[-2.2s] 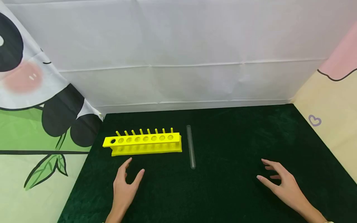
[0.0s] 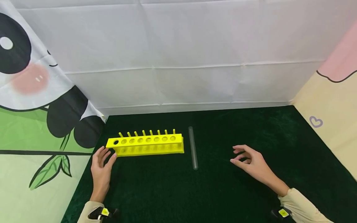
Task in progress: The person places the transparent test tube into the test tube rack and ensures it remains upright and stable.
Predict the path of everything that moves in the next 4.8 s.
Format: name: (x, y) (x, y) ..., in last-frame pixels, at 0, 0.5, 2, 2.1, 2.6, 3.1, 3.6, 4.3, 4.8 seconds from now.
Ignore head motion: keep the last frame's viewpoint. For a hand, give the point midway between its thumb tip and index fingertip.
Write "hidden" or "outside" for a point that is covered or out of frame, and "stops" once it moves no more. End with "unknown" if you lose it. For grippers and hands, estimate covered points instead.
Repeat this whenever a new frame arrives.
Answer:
left hand: (106, 149) (107, 145) (107, 141) stops
right hand: (227, 153) (221, 152) (205, 145) (205, 145) (200, 144) (196, 143) (191, 141) (186, 139) (187, 140)

